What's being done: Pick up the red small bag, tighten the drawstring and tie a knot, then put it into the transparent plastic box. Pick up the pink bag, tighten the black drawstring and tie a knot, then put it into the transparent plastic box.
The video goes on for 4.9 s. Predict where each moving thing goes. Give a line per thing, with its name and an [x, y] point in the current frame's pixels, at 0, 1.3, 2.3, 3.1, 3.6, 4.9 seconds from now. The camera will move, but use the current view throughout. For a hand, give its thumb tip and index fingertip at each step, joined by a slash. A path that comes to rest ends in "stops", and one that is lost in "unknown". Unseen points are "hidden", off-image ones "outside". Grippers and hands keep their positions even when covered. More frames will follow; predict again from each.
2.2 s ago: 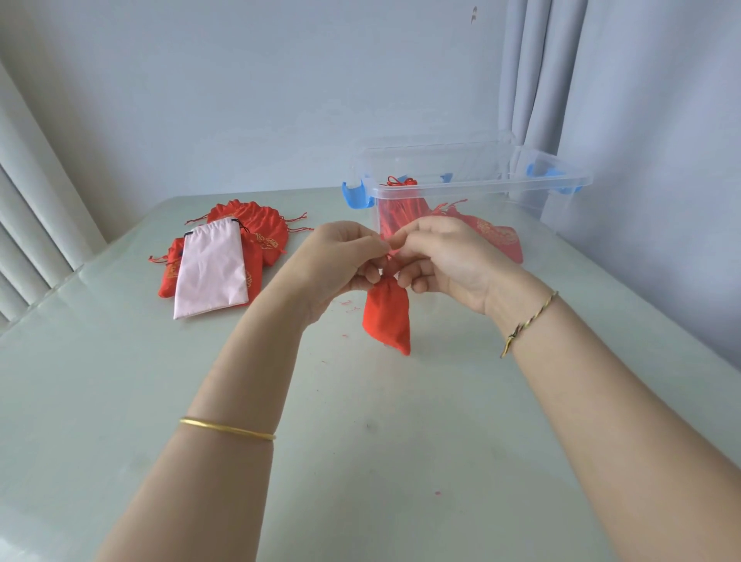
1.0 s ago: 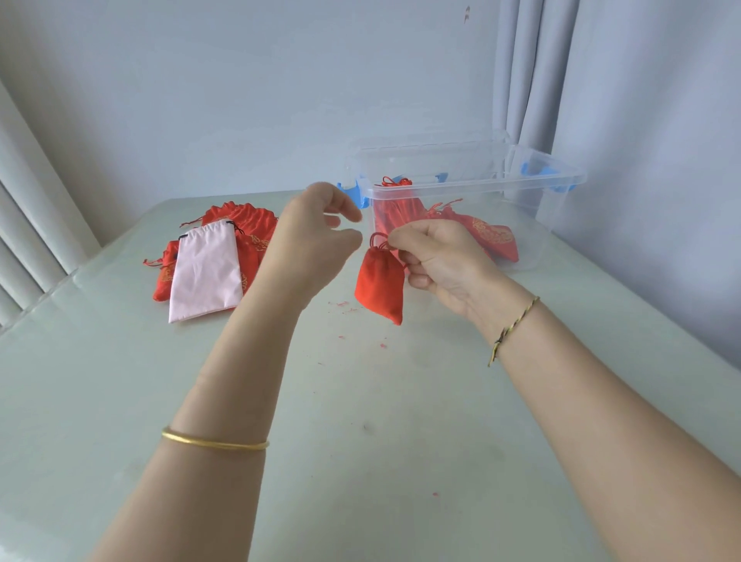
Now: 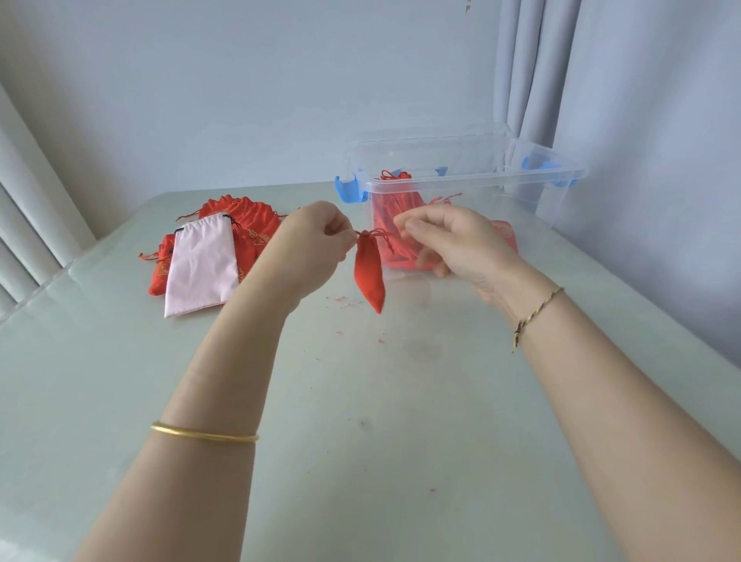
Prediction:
pink bag with black drawstring: [201, 265] [192, 290] [361, 343] [364, 329] [367, 315] [411, 377]
left hand: [350, 228]/[352, 235] [282, 298]/[265, 305] [343, 259]/[345, 256] [331, 244]/[336, 232] [272, 236]/[281, 252] [376, 249]/[375, 266]
right hand: [404, 224]/[394, 227] [428, 206]/[417, 220] [405, 273]/[382, 266] [425, 236]/[424, 252] [472, 232]/[470, 245] [377, 272]/[356, 266]

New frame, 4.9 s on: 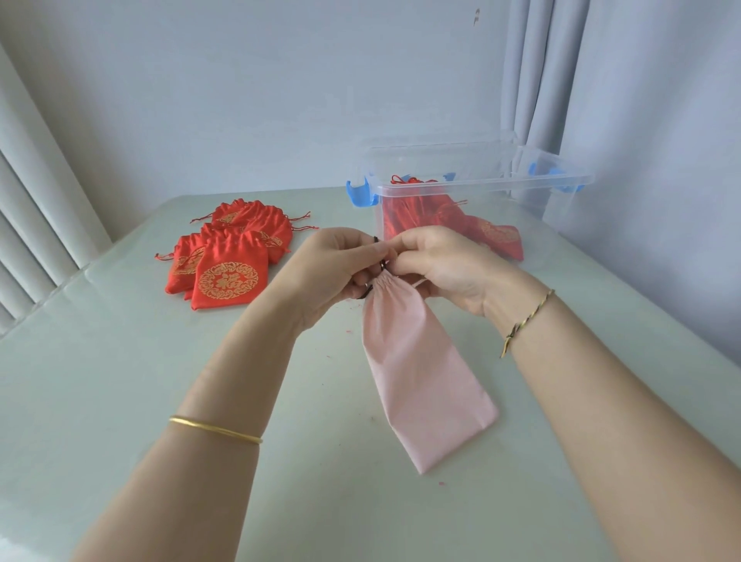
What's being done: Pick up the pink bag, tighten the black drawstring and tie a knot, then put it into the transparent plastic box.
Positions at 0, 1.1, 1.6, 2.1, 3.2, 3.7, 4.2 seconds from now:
pink bag with black drawstring: [423, 369] [415, 352] [418, 349] [364, 326] [380, 415] [385, 390] [406, 351]
left hand: [387, 250]/[386, 266] [358, 243]/[377, 232] [373, 239]/[383, 236] [346, 224]/[349, 239] [400, 275]/[401, 289] [377, 259]/[386, 267] [369, 257]/[375, 245]
right hand: [387, 273]/[368, 266] [375, 260]/[370, 251] [384, 247]/[384, 250] [426, 230]/[434, 230] [389, 226]/[391, 247] [398, 268]/[396, 234] [398, 265]/[392, 266]

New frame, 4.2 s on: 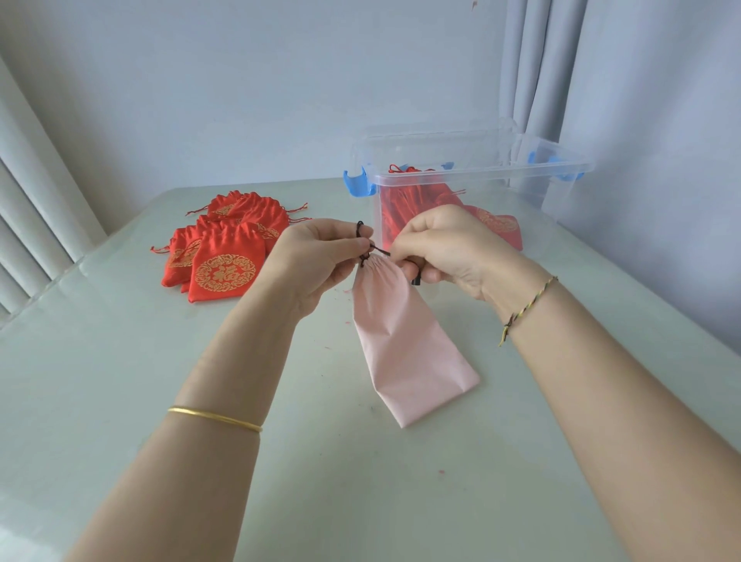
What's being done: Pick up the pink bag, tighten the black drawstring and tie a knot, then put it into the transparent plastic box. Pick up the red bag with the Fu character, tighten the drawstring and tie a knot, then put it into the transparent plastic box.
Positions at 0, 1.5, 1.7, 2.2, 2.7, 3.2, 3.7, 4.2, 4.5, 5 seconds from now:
pink bag with black drawstring: [405, 342] [397, 349] [362, 328] [348, 296] [378, 245] [459, 160] [492, 198] stops
red bag with gold Fu character: [227, 264] [227, 264] [227, 264] [227, 264] [227, 264] [229, 260] [331, 334] [345, 333] [360, 327] [395, 308]
left hand: [367, 247]/[373, 235] [384, 242]/[408, 225] [364, 235]/[385, 219] [353, 243]/[352, 198] [320, 215]/[321, 206] [266, 298]/[257, 280] [351, 299]/[348, 303] [329, 281]/[325, 271] [350, 264]/[350, 253] [334, 276]/[340, 270]
right hand: [397, 255]/[391, 256] [399, 252]/[402, 250] [414, 248]/[416, 244] [404, 242]/[396, 236] [412, 205]/[425, 186] [488, 152]/[486, 149] [414, 231]/[396, 226] [393, 264]/[370, 246] [393, 262]/[384, 274] [414, 225]/[408, 240]

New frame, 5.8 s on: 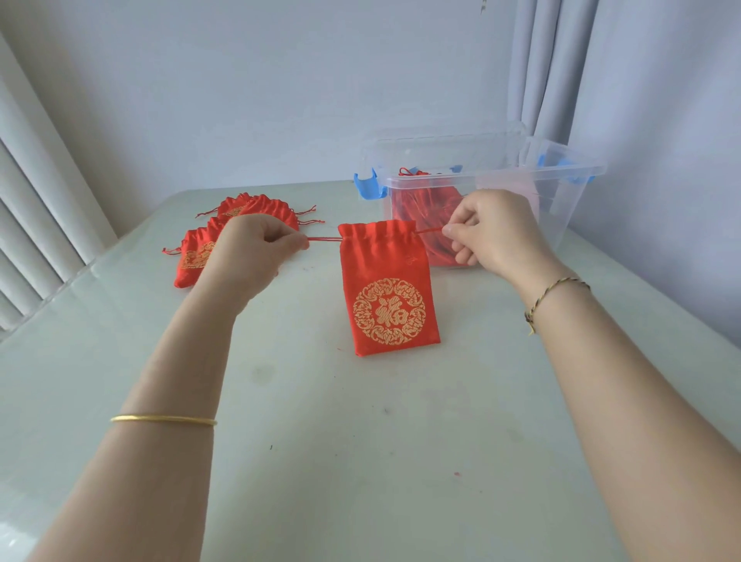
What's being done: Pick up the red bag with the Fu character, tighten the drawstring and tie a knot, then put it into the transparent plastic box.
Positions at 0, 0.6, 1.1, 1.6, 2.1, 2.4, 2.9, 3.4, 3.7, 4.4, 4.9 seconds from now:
red bag with gold Fu character: [389, 290] [379, 248] [375, 299] [370, 297] [362, 285] [381, 287] [378, 291] [383, 277] [386, 269] [384, 304] [384, 285]
left hand: [302, 232]/[306, 245] [265, 219]/[246, 217] [373, 188]/[384, 201] [391, 204]/[393, 217] [368, 208]/[368, 204] [380, 215]/[399, 189] [373, 200]/[391, 181] [330, 187]/[337, 202] [306, 195]/[321, 209] [392, 243]/[391, 252] [370, 232]/[368, 232]
right hand: [447, 224]/[448, 232] [460, 217]/[478, 214] [413, 153]/[414, 186] [406, 166]/[397, 214] [389, 223]/[400, 253] [386, 214]/[370, 217] [371, 218]/[368, 225] [429, 162]/[437, 197] [431, 180]/[435, 206] [405, 167]/[399, 201] [378, 242]/[384, 230]

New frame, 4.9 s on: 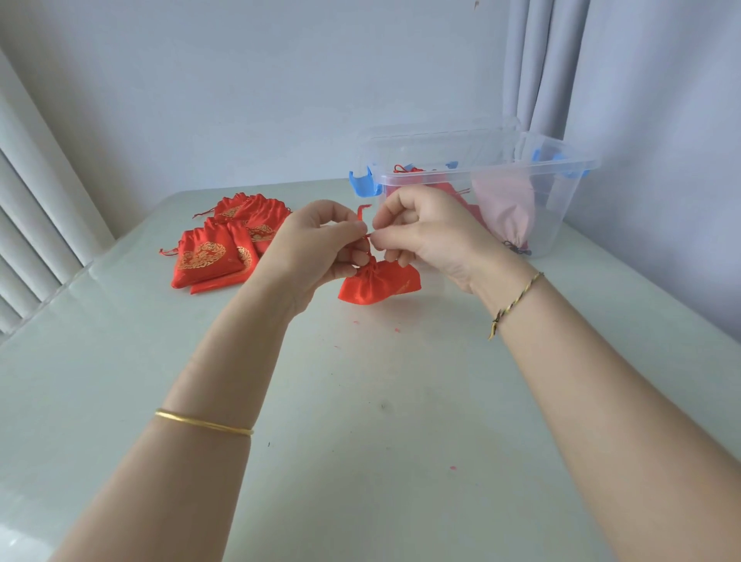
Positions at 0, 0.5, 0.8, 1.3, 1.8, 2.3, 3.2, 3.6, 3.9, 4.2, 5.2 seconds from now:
red bag with gold Fu character: [379, 282] [356, 284] [356, 275] [377, 283] [384, 276] [383, 282] [459, 33] [435, 167] [434, 173] stops
red bag with gold Fu character: [205, 254] [205, 254] [205, 254] [205, 254] [205, 254] [205, 254] [205, 254] [205, 254] [203, 256] [231, 278] [314, 263]
red bag with gold Fu character: [244, 260] [244, 260] [244, 260] [244, 260] [244, 260] [244, 260] [244, 260] [244, 260] [243, 248] [286, 276] [313, 295]
left hand: [364, 229]/[362, 229] [354, 224]/[354, 226] [345, 218]/[344, 213] [368, 217]/[376, 209] [367, 224]/[365, 224] [329, 223]/[337, 231] [322, 197]/[331, 196] [268, 279]/[247, 264] [254, 292]/[248, 277] [292, 294]/[303, 307] [311, 235]/[318, 215]
right hand: [373, 239]/[378, 227] [363, 237]/[360, 229] [364, 230]/[357, 233] [374, 223]/[379, 229] [371, 223]/[375, 228] [386, 219]/[385, 224] [476, 43]/[467, 50] [456, 137]/[431, 130] [381, 215]/[361, 213] [369, 259]/[353, 258] [388, 238]/[374, 215]

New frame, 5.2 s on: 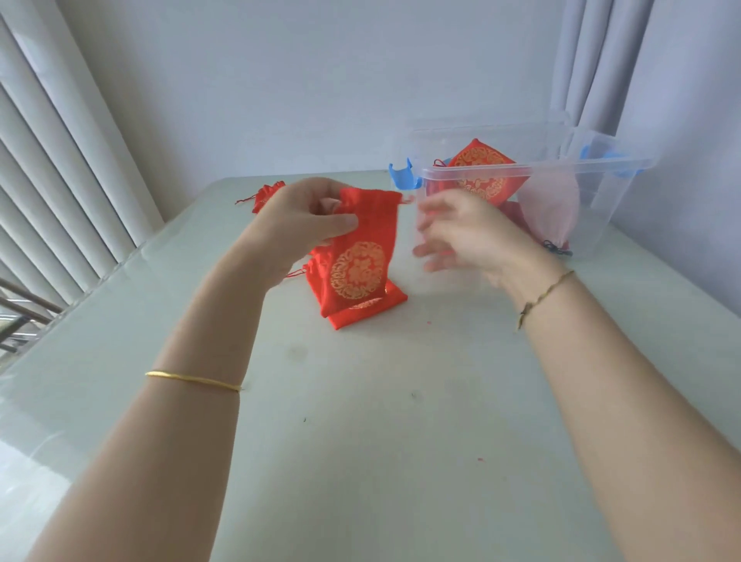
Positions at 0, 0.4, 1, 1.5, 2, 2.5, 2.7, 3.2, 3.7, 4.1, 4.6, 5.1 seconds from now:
red bag with gold Fu character: [357, 254] [416, 265] [420, 266] [417, 268] [415, 264] [416, 247] [417, 264] [418, 267] [418, 267] [420, 286] [418, 280] [428, 265]
left hand: [352, 226]/[361, 207] [406, 232]/[421, 209] [377, 230]/[386, 233] [363, 226]/[369, 247] [332, 191]/[338, 230] [313, 139]/[333, 179] [389, 146]/[416, 173] [427, 177]/[433, 198] [415, 179]/[431, 172] [421, 188]/[455, 164] [405, 169]/[415, 165] [363, 145]/[358, 182]
right hand: [427, 233]/[414, 210] [452, 234]/[436, 218] [458, 235]/[454, 228] [469, 223]/[474, 239] [478, 207]/[481, 227] [516, 164]/[516, 180] [475, 132]/[466, 161] [449, 142]/[430, 179] [425, 191]/[438, 221] [425, 186]/[419, 197] [446, 167]/[453, 193] [460, 167]/[475, 192]

